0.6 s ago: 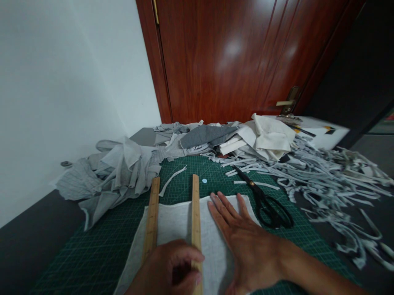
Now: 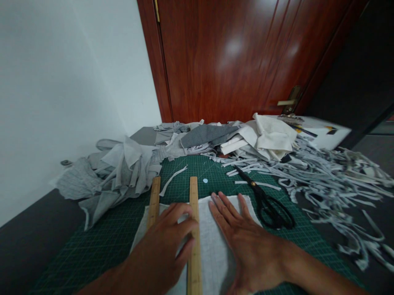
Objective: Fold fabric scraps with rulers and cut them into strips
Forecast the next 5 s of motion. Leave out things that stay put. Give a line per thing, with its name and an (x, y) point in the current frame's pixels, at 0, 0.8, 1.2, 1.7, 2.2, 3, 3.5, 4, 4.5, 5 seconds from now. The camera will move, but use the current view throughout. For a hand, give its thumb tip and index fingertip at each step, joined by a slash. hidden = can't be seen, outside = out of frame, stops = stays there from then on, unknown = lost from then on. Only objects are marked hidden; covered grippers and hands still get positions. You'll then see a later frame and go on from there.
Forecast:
light wooden ruler: (195, 234) (190, 232) (189, 236) (196, 258) (192, 256) (187, 254) (192, 237) (195, 242) stops
left hand: (188, 238)/(199, 237) (184, 215)/(198, 219) (182, 228)/(194, 239) (193, 265)/(205, 266) unknown
right hand: (228, 294)/(210, 204) (227, 285)/(209, 203) outside/(210, 204) outside/(208, 205) outside/(208, 204) outside/(209, 204) outside/(210, 203) outside/(210, 203) outside/(208, 204) (202, 284)/(195, 208)

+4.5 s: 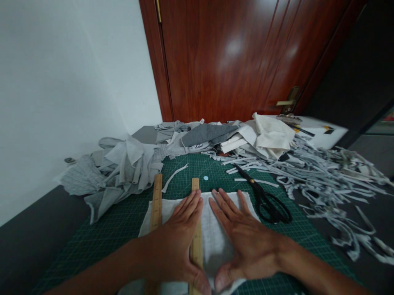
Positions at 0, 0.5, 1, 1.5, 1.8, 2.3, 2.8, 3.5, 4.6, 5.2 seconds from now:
right hand: (222, 294)/(209, 199) (204, 272)/(196, 203) outside/(197, 211) outside/(197, 207) outside/(197, 207) outside/(201, 201) (219, 289)/(203, 206) outside/(205, 206) (202, 178)/(201, 171) (199, 176)/(199, 172)

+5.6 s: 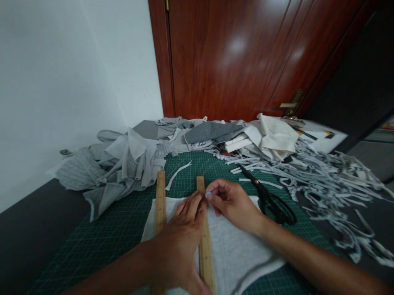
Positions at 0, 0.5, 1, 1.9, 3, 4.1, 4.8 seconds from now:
right hand: (206, 195)/(208, 196) (209, 198)/(213, 201) (209, 192)/(211, 192) (201, 190)/(202, 185) (201, 186)/(201, 180) (201, 191)/(204, 193) (213, 214)/(210, 217)

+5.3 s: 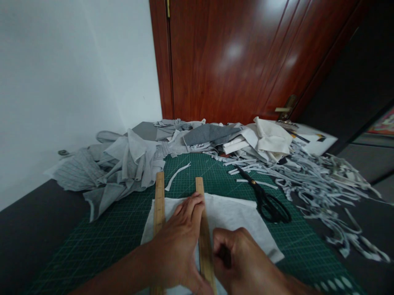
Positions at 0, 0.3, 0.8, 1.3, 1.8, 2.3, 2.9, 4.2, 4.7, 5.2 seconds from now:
light wooden ruler: (204, 234) (204, 234) (204, 236) (204, 234) (204, 232) (204, 232) (204, 234) (203, 229) stops
small blue tailor's chalk: hidden hidden hidden (212, 204) (206, 193) hidden hidden (226, 185) hidden hidden
left hand: outside/(209, 206) outside/(208, 205) outside/(209, 204) outside/(207, 203) outside/(209, 205) outside/(207, 204) outside/(210, 205) (211, 286)/(208, 203) (208, 283)/(210, 204) (211, 294)/(210, 216)
right hand: (219, 266)/(217, 268) outside outside (209, 206)/(213, 204) (200, 189)/(201, 184) (211, 209)/(210, 211) outside (227, 185)/(224, 187) unknown

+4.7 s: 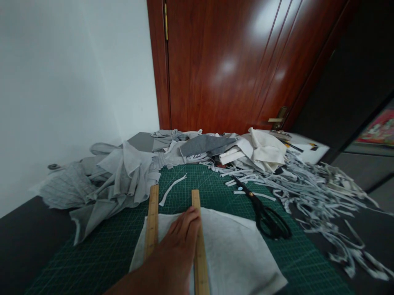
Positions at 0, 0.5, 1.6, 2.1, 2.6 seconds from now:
light wooden ruler: (200, 244) (201, 248) (183, 243) (156, 216) (154, 217)
darker wooden ruler: (151, 236) (151, 236) (151, 236) (151, 236) (153, 201)
black tailor's scissors: (260, 209) (260, 209) (266, 205) (276, 196) (250, 196)
left hand: outside/(207, 221) outside/(208, 234) (179, 262)/(200, 237) (158, 229)/(173, 208) (155, 243)/(172, 221)

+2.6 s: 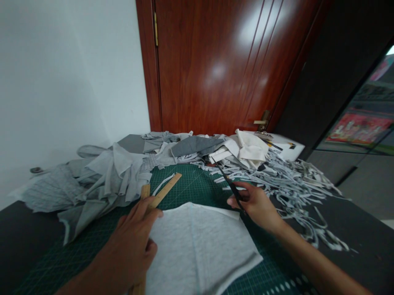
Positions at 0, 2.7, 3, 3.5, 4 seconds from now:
light wooden ruler: (145, 213) (123, 219) stops
darker wooden ruler: (144, 197) (106, 246) stops
light grey fabric piece: (194, 246) hidden (192, 198) (183, 198) (176, 208)
black tailor's scissors: (234, 190) (213, 193) (220, 151) (209, 200) (223, 177)
right hand: (227, 199)/(229, 186) (220, 208)/(213, 189) (219, 168)/(221, 156) (193, 201)/(200, 206) (200, 185)/(217, 186)

